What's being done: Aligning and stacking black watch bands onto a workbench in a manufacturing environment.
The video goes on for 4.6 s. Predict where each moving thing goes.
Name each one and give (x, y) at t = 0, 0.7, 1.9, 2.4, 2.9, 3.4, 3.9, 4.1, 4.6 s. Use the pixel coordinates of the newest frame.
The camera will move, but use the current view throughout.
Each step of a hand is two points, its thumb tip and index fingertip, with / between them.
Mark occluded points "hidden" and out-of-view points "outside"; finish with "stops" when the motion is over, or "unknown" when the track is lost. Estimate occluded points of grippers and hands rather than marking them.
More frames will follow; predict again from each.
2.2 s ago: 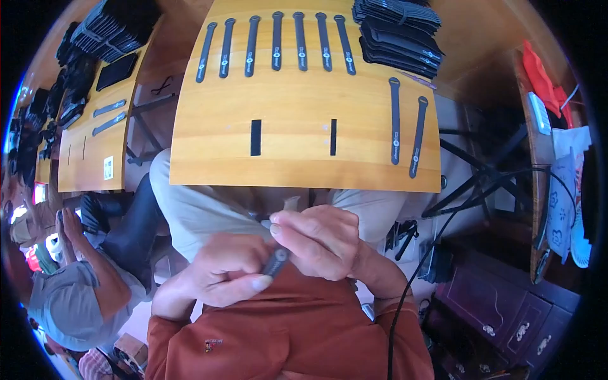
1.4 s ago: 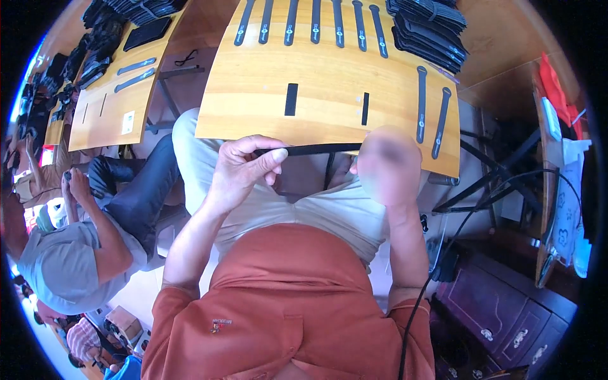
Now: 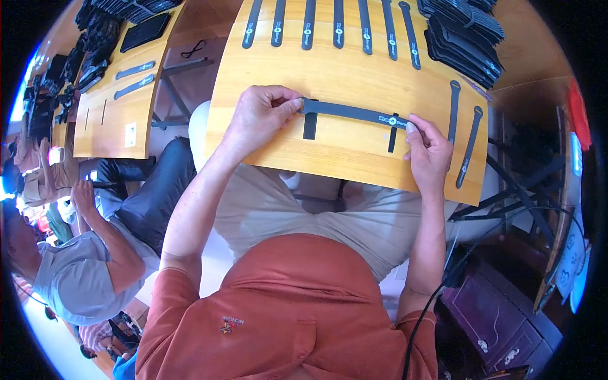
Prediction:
right hand: (409, 128)/(407, 117) (412, 131)/(412, 124) stops

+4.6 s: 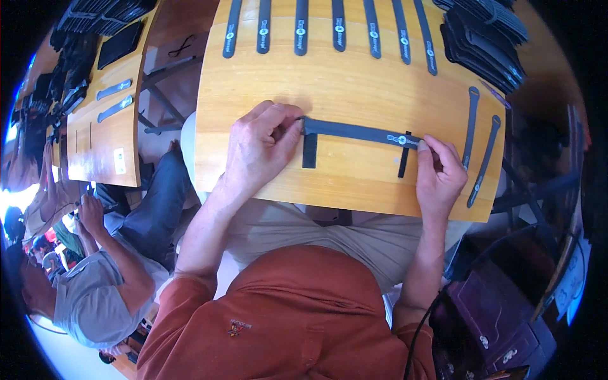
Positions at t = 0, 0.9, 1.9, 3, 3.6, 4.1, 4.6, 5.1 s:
black strap with white logo: (471, 128) (471, 128) (471, 128) (451, 163) (423, 221) (365, 211) (353, 174) (364, 133)
left hand: (297, 126)/(298, 117) (296, 123)/(303, 118) (334, 156)/(329, 118) (326, 217)/(334, 201) (419, 238)/(419, 235) (328, 192)/(337, 188) (294, 174)/(296, 166) (296, 129)/(297, 122)
right hand: (424, 145)/(425, 137) (421, 141)/(421, 134) (372, 162)/(396, 130) (421, 214)/(435, 203) (392, 258)/(393, 257) (396, 239)/(402, 237) (406, 194)/(410, 179) (423, 156)/(426, 146)

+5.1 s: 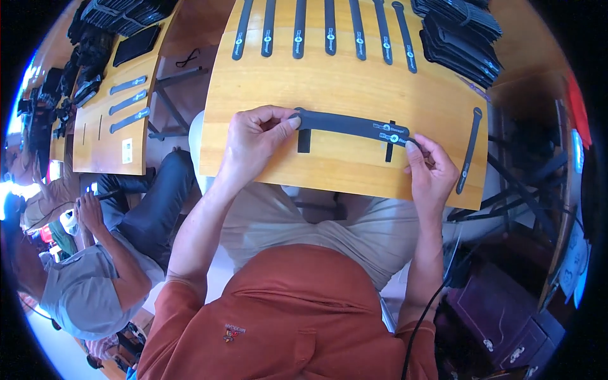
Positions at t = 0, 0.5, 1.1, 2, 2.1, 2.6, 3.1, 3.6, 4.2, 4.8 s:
black strap with white logo: (355, 128) (353, 124) (351, 122) (348, 120) (347, 120) (350, 118) stops

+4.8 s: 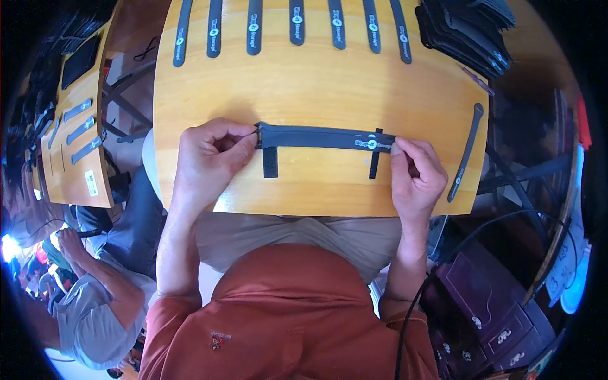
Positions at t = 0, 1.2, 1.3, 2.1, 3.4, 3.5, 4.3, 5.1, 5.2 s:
black strap with white logo: (467, 153) (467, 153) (467, 153) (467, 153) (467, 153) (467, 153) (469, 179) (334, 182) (334, 177)
left hand: (252, 141)/(253, 135) (255, 139)/(256, 134) (255, 139)/(255, 134) (258, 129)/(258, 124) outside outside (360, 283)/(375, 238) (270, 171)/(276, 164) (267, 168)/(273, 162)
right hand: (397, 147)/(397, 140) (400, 147)/(398, 139) (399, 147)/(398, 139) (280, 180)/(294, 134) (430, 169)/(448, 153) (437, 168)/(455, 154) (457, 209)/(465, 196) (385, 193)/(387, 177) (387, 186)/(388, 170)

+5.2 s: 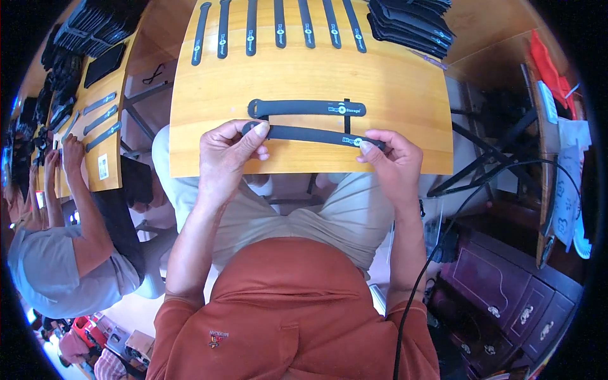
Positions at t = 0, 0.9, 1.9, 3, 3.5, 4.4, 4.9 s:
black strap with white logo: (314, 135) (313, 118) (311, 115) (309, 119) stops
left hand: (261, 128)/(266, 127) (253, 120)/(256, 118) (253, 118)/(252, 116) (252, 124)/(251, 124) stops
right hand: (362, 146)/(361, 134) (368, 125)/(368, 114) (370, 120)/(368, 111) stops

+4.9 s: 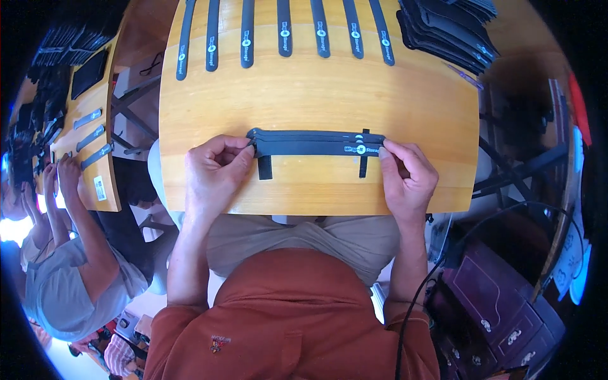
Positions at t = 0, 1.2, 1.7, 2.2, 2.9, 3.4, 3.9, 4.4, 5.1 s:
left hand: (249, 149)/(249, 146) (248, 149)/(247, 147) (248, 149)/(247, 147) (249, 147)/(248, 145) (248, 140)/(247, 139) (254, 137)/(252, 133) (255, 138)/(252, 135) (257, 155)/(251, 136) (273, 177)/(262, 135)
right hand: (384, 149)/(386, 143) (382, 151)/(384, 144) (382, 151)/(382, 144) (382, 150)/(383, 143) (384, 150)/(387, 137) (312, 169)/(314, 150) (307, 169)/(312, 148) (306, 167)/(311, 146) (317, 171)/(327, 136)

